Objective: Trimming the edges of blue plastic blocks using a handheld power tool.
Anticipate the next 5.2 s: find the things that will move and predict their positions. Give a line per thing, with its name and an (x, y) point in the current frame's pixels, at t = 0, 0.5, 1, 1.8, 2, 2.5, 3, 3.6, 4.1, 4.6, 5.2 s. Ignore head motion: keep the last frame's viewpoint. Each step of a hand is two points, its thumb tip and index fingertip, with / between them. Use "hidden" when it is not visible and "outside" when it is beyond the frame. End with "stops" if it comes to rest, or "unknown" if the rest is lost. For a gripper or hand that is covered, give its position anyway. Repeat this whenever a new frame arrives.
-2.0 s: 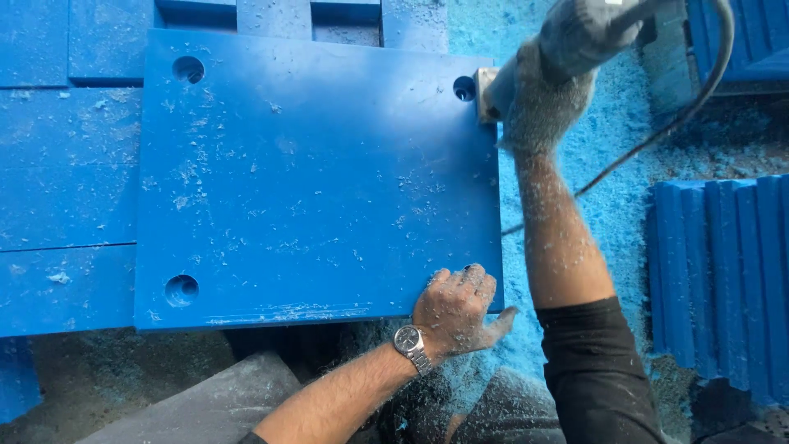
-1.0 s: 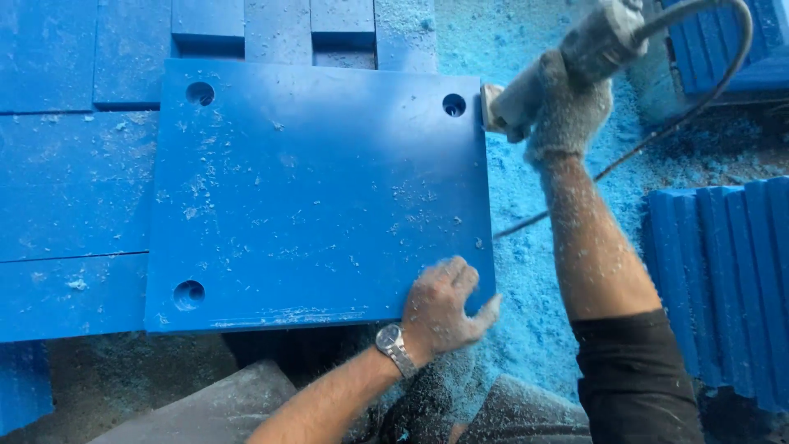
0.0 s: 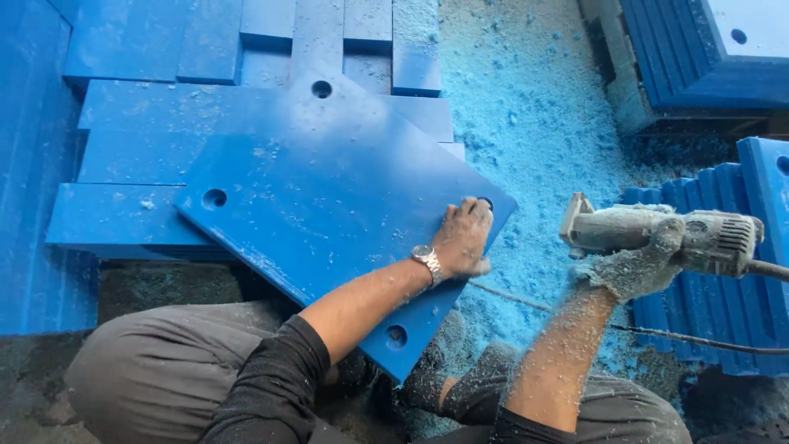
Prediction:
blue plastic slab with four holes: (345, 212) (378, 190) (375, 137) (352, 133) (354, 124) stops
gray corded trim router: (663, 234) (682, 235) (638, 233) (516, 232) (515, 227) (513, 227) (515, 228) (518, 226) (520, 225) (520, 227) (528, 226)
left hand: (484, 263)/(485, 222) (436, 325)/(479, 280) (456, 255)/(458, 224) (437, 265)/(436, 225) (453, 275)/(447, 206) (464, 269)/(456, 213) (463, 269)/(456, 213) (467, 268)/(456, 212) (467, 264)/(459, 208) (448, 255)/(445, 215) (446, 251)/(448, 217)
right hand: (656, 218)/(660, 211) (649, 222)/(656, 213) (640, 221)/(652, 213) (489, 223)/(563, 206) (487, 221)/(546, 200) (487, 220)/(547, 200) (485, 222)/(526, 200) (489, 224)/(531, 200) (490, 224)/(536, 202) (495, 230)/(531, 213) (503, 225)/(547, 204)

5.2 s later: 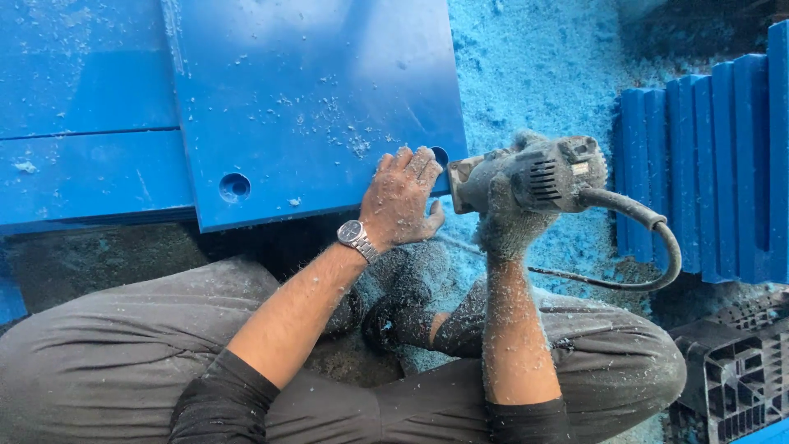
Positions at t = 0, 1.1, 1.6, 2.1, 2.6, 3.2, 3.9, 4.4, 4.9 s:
gray corded trim router: (524, 178) (521, 165) (520, 160) (520, 153) (519, 145) (518, 136) (519, 125) (519, 114) (518, 101)
left hand: (434, 204)/(435, 166) (431, 190)/(432, 160) (433, 188)/(430, 157) stops
right hand: (498, 179)/(545, 149) (492, 176)/(535, 149) (492, 160)/(532, 134) (490, 154)/(537, 127) (488, 145)/(536, 120) (487, 136)/(528, 113) (487, 124)/(527, 98) (486, 113)/(524, 88) (487, 104)/(526, 82)

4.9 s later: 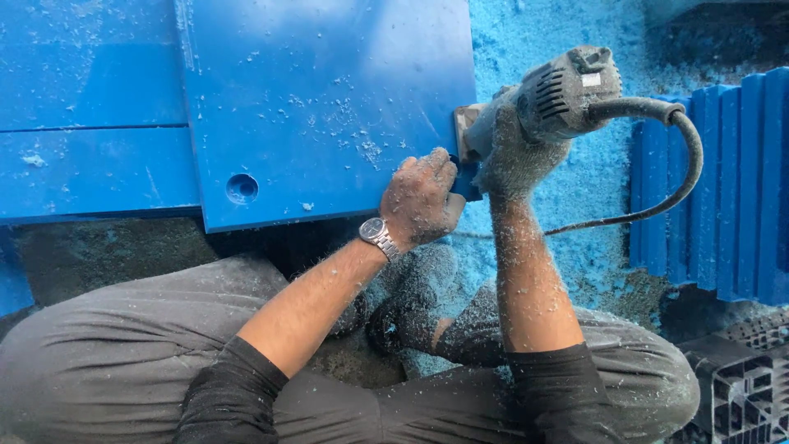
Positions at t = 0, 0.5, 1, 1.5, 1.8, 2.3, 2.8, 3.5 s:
gray corded trim router: (536, 107) (536, 100) (536, 93) (536, 82) (536, 77) (538, 69) (539, 59) (542, 44)
left hand: (450, 196)/(448, 179) (450, 197)/(448, 178) (450, 199)/(449, 180) (453, 200)/(449, 182) (453, 202)/(450, 182) (452, 204)/(451, 178) (455, 206)/(453, 180) (455, 211)/(454, 189)
right hand: (505, 109)/(545, 88) (502, 101)/(537, 84) (503, 94)/(536, 77) (502, 86)/(542, 70) (503, 81)/(540, 66) (504, 72)/(541, 59) (505, 64)/(542, 51) (504, 56)/(548, 39)

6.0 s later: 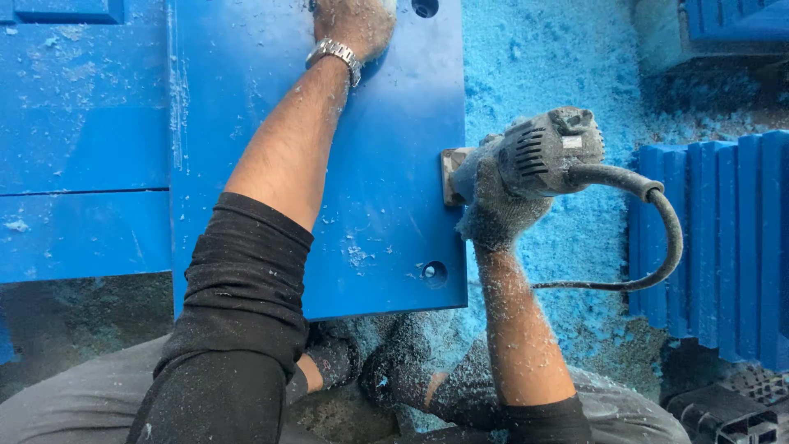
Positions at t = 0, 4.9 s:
left hand: (381, 10)/(369, 9) (398, 4)/outside

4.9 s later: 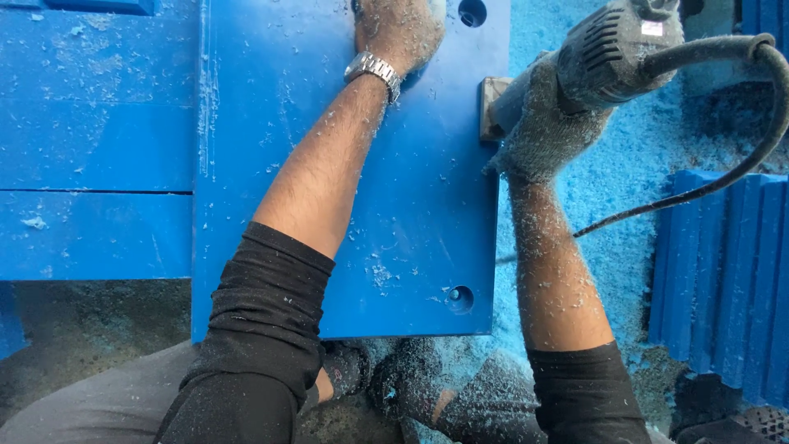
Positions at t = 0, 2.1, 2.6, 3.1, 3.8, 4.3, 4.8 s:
gray corded trim router: (579, 67) (585, 31) (588, 25) (591, 16) (593, 3) outside outside
right hand: (540, 79)/(590, 65) (546, 39)/(593, 25) (552, 26)/(594, 18) (551, 18)/(596, 9) (556, 5)/outside (558, 3)/outside (552, 56)/(594, 46)

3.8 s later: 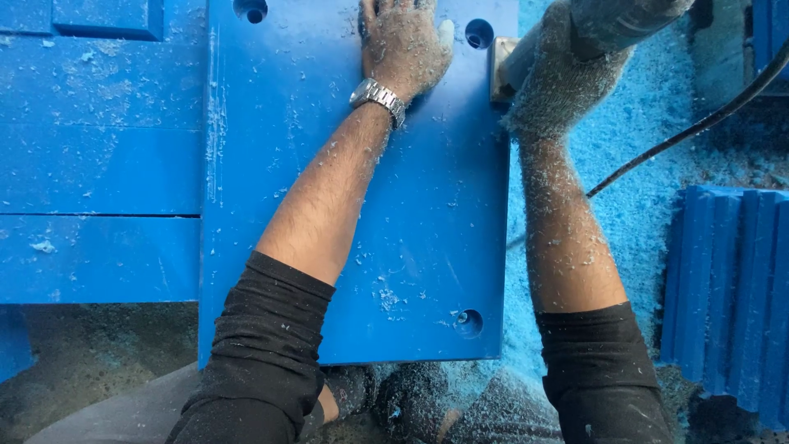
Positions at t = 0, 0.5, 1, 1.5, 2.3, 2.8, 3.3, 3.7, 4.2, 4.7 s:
gray corded trim router: (588, 25) (590, 17) (594, 11) (604, 2) outside outside outside outside outside outside
left hand: (448, 26)/outside (450, 25)/outside (454, 24)/outside (456, 22)/outside (443, 29)/outside (442, 35)/outside (443, 37)/outside stops
right hand: (552, 26)/(601, 16) (554, 25)/(608, 12) (550, 74)/(591, 64) (541, 15)/(588, 1) outside outside outside outside outside outside

